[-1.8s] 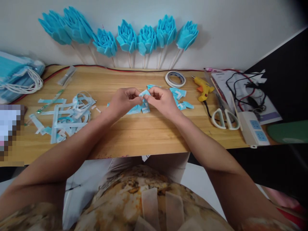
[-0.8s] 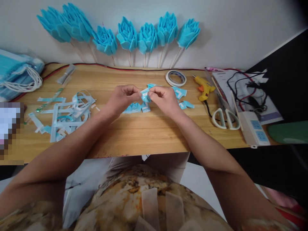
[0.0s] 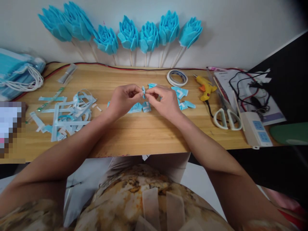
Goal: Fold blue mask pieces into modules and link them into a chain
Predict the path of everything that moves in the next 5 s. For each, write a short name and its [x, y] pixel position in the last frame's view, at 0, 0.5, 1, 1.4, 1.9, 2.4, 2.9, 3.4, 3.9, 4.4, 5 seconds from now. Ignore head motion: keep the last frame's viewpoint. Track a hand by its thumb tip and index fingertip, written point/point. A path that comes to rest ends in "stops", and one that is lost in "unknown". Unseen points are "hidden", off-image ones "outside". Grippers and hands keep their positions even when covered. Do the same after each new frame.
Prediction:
folded blue mask module: [143, 93] [143, 93] [143, 92] [143, 92] [130, 78] [19, 54] [68, 73] [104, 80] [160, 105] [168, 123] [168, 123]
small white tape backing scrap: hidden hidden hidden hidden [149, 85] [78, 96] hidden hidden hidden hidden hidden
left hand: [142, 94]/[142, 98] [144, 94]/[142, 98] [144, 94]/[141, 98] [142, 93]/[142, 98] [126, 77]/[121, 84] [21, 54]/[24, 78] [63, 74]/[63, 87] [100, 84]/[99, 91] [132, 110]/[135, 112] [134, 115]/[136, 120] [135, 117]/[135, 124]
right hand: [146, 94]/[145, 99] [145, 95]/[145, 98] [147, 94]/[144, 99] [147, 94]/[144, 98] [153, 86]/[151, 90] [84, 99]/[88, 105] [92, 87]/[92, 92] [104, 74]/[112, 81] [161, 100]/[161, 102] [163, 105]/[160, 108] [149, 101]/[154, 105]

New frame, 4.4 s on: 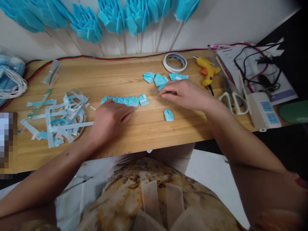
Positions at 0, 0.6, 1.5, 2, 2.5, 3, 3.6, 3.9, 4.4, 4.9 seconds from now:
folded blue mask module: [168, 115] [168, 115] [168, 115] [154, 108] [142, 107] [140, 103] stops
folded blue module with white tape strip: [143, 100] [144, 100] [157, 91] [157, 91] [157, 91] hidden hidden hidden hidden hidden
left hand: [131, 111]/[134, 116] [132, 113]/[133, 120] [130, 110]/[134, 110] [128, 109]/[132, 108] [129, 112]/[127, 118] [129, 113]/[127, 119] [130, 113]/[127, 121] [130, 113]/[128, 120] [132, 112]/[133, 115] [132, 115]/[132, 118]
right hand: [162, 97]/[159, 100] [146, 93]/[152, 98] [169, 109]/[166, 111] [152, 103]/[152, 102] [142, 103]/[143, 102] [141, 99]/[141, 99] [141, 99]/[141, 101] [140, 98]/[138, 102] [140, 98]/[137, 102] [145, 90]/[136, 95]

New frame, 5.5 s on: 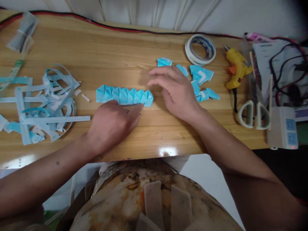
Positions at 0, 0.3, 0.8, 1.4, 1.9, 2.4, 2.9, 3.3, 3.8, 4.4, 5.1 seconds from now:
right hand: [163, 86]/[144, 89] [167, 90]/[153, 102] [166, 92]/[150, 100] [165, 93]/[150, 101] [161, 89]/[144, 95] [155, 93]/[141, 99] [157, 89]/[143, 93] [158, 87]/[145, 92] [161, 87]/[149, 95] [156, 86]/[145, 92] [154, 88]/[144, 93]

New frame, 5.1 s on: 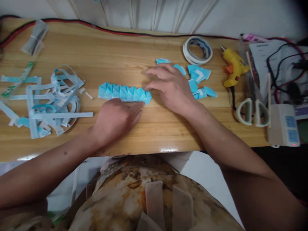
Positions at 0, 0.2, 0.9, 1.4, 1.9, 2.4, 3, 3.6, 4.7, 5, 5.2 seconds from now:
chain of blue modules: [124, 93] [124, 93] [124, 93] [129, 85] stops
left hand: [137, 110]/[138, 108] [137, 110]/[136, 110] [139, 110]/[135, 112] [131, 105]/[128, 111] [131, 106]/[128, 111] [132, 107]/[130, 112] [135, 108]/[131, 113] [134, 108]/[131, 113] [135, 108]/[133, 112] stops
right hand: [154, 86]/[144, 92] [159, 82]/[146, 92] [157, 86]/[146, 94] [156, 89]/[146, 98] [153, 95]/[145, 102] [157, 95]/[148, 99] [156, 95]/[148, 100] [151, 96]/[148, 99] [156, 94]/[143, 99] [158, 89]/[147, 95] [156, 91]/[148, 100]

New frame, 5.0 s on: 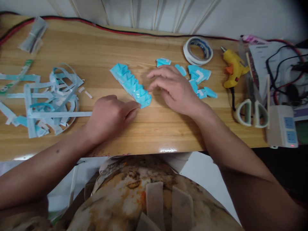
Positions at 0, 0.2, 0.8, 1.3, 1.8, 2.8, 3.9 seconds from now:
folded blue petal module with white tab: [163, 62] [163, 62] [163, 62] [163, 62] [163, 62] [163, 62] [165, 81]
left hand: [134, 108]/[133, 111] [134, 108]/[133, 110] [133, 108]/[132, 112] [134, 108]/[132, 111] [134, 108]/[129, 113] [134, 103]/[129, 109] [117, 83]/[113, 96]
right hand: [158, 89]/[147, 95] [156, 91]/[148, 100] [157, 88]/[149, 98] [156, 90]/[144, 99] [181, 71]/[167, 78] [167, 51]/[159, 48] [170, 75]/[162, 69]

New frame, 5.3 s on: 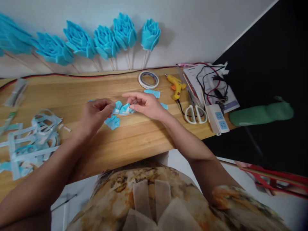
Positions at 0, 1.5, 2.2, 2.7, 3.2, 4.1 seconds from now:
folded blue petal module with white tab: [119, 106] [125, 108] [125, 109] [125, 109] stops
left hand: [117, 105]/[114, 112] [123, 114]/[120, 117] [127, 116]/[120, 119] unknown
right hand: [129, 107]/[120, 96] [127, 105]/[121, 102] [125, 108]/[121, 98] [139, 95]/[127, 92] [129, 105]/[127, 104] [130, 104]/[131, 107]

